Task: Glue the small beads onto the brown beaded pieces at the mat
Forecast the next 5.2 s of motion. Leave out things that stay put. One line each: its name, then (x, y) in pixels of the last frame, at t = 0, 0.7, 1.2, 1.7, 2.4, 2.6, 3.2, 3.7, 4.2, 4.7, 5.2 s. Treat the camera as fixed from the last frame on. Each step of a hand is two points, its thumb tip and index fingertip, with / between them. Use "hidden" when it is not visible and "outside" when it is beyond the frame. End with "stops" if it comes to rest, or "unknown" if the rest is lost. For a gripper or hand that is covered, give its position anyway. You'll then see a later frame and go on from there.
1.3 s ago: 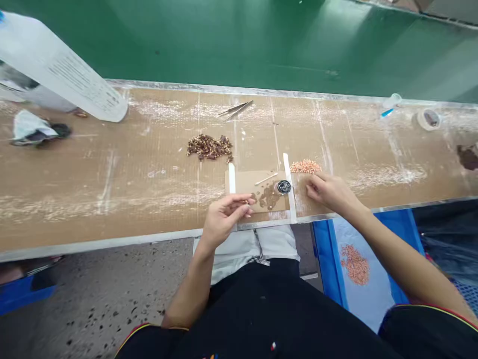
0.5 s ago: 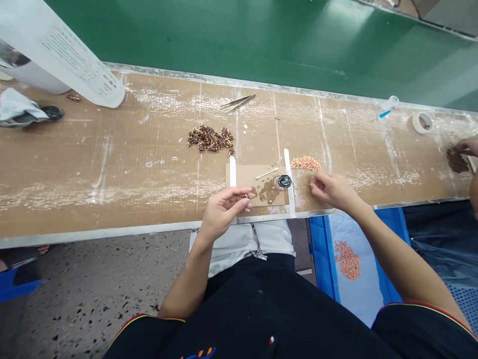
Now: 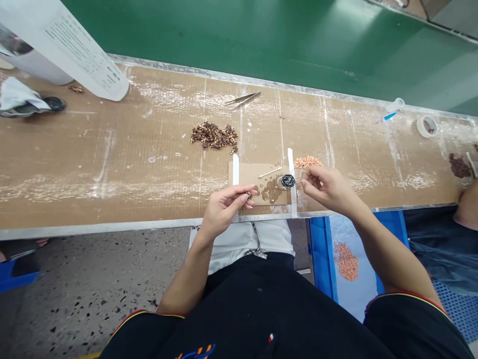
brown beaded piece: (249, 193) (249, 195) (248, 194) (247, 194) (254, 211) (255, 212) (254, 215) (256, 217) (260, 237) (266, 264) (262, 268)
small orange bead: (302, 181) (293, 178) (292, 178) (298, 176) (257, 211) (257, 212) hidden hidden hidden hidden hidden
left hand: (254, 196)/(256, 188) (252, 197)/(255, 192) (252, 197)/(255, 192) (251, 196)/(253, 191) (258, 214)/(256, 209) (259, 215)/(258, 209) (261, 220)/(261, 212) (259, 222)/(263, 219) (263, 241)/(265, 235) (265, 267)/(268, 262) (265, 275)/(260, 267)
right hand: (301, 184)/(309, 188) (293, 181)/(301, 183) (292, 181)/(300, 183) (299, 179)/(307, 182) (258, 213)/(262, 221) (257, 213)/(261, 222) (256, 216)/(262, 224) (251, 223)/(261, 226) (261, 246)/(263, 240) (262, 270)/(270, 265) (259, 281)/(269, 271)

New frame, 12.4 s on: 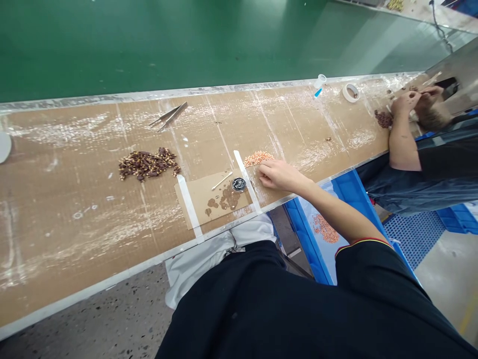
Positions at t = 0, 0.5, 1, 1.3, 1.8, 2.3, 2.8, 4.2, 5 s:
brown beaded piece: hidden hidden hidden (128, 178) (115, 199) (148, 200) (178, 202) (199, 207) (200, 210)
right hand: (259, 174)/(260, 179) (263, 178)/(266, 181) (262, 180)/(266, 183) (262, 179)/(266, 182) (265, 178)/(268, 181) (266, 178)/(269, 181) (266, 175)/(271, 179) (247, 183)/(252, 186) (247, 183)/(253, 187)

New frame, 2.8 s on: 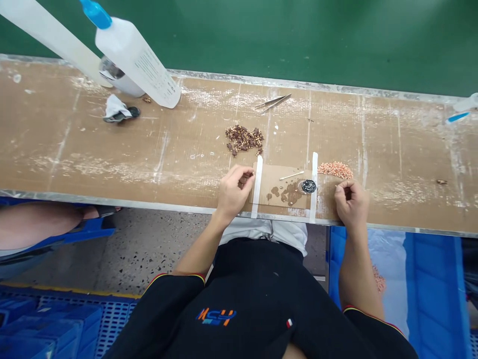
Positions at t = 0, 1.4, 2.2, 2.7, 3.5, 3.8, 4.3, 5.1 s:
brown beaded piece: (252, 175) (263, 185) (262, 188) (261, 187) (261, 188) (269, 198) (270, 204) (275, 209)
small orange bead: hidden (315, 184) (315, 185) (315, 184) (319, 188) (288, 202) (275, 204) hidden
left hand: (250, 176)/(255, 174) (269, 190)/(271, 186) (269, 191)/(272, 187) (270, 191)/(273, 188) (268, 194)/(268, 187) (276, 205)/(275, 199) (275, 209)/(276, 201) (276, 214)/(279, 205)
right hand: (336, 187)/(339, 192) (316, 186)/(320, 191) (315, 186)/(320, 192) (315, 186)/(321, 191) (317, 188)/(319, 197) (287, 200)/(289, 209) (276, 203)/(279, 212) (268, 208)/(277, 214)

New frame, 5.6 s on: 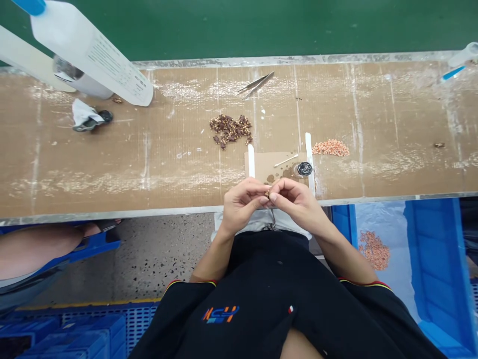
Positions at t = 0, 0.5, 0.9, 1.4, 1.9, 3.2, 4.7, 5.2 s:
brown beaded piece: (268, 194) (271, 194) (271, 199) (274, 199) (356, 167) (432, 151) stops
brown beaded piece: hidden hidden hidden hidden (212, 135) hidden (265, 177) (264, 177)
left hand: (270, 197)/(271, 191) (270, 196)/(274, 193) (273, 201)/(272, 199) (272, 202)/(272, 199) (208, 138)/(214, 134) (199, 173)/(204, 171) (265, 178)/(264, 175) (266, 179)/(264, 176)
right hand: (265, 197)/(273, 200) (266, 195)/(276, 200) (266, 199)/(276, 203) (268, 199)/(277, 204) (356, 169)/(354, 176) (321, 154)/(316, 160) (319, 168)/(320, 170) (319, 166)/(320, 170)

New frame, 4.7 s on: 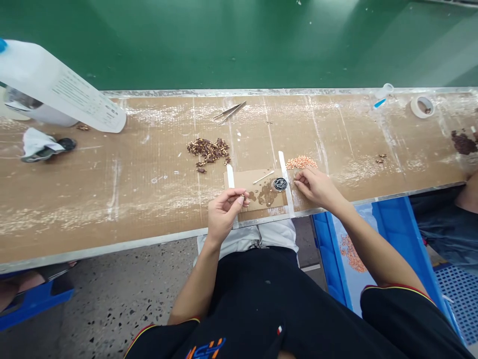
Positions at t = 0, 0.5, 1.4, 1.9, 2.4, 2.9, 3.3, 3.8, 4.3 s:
brown beaded piece: (245, 195) (244, 196) (243, 196) (244, 196) (244, 197) (253, 207) (252, 210) (254, 211) (254, 217)
small orange bead: hidden hidden (293, 181) (286, 180) (287, 180) (264, 208) (255, 211) (256, 212) hidden
left hand: (244, 197)/(244, 193) (246, 198)/(245, 194) (243, 197)/(245, 192) (245, 198)/(246, 193) (245, 199)/(246, 194) (253, 208)/(255, 203) (254, 213)/(253, 206) (256, 216)/(256, 209) (255, 218)/(258, 215)
right hand: (295, 182)/(297, 184) (295, 180)/(297, 183) (296, 181)/(300, 185) (290, 181)/(291, 185) (289, 180)/(291, 184) (265, 207)/(267, 214) (256, 210)/(258, 218) (258, 213)/(259, 219) (253, 219)/(261, 221)

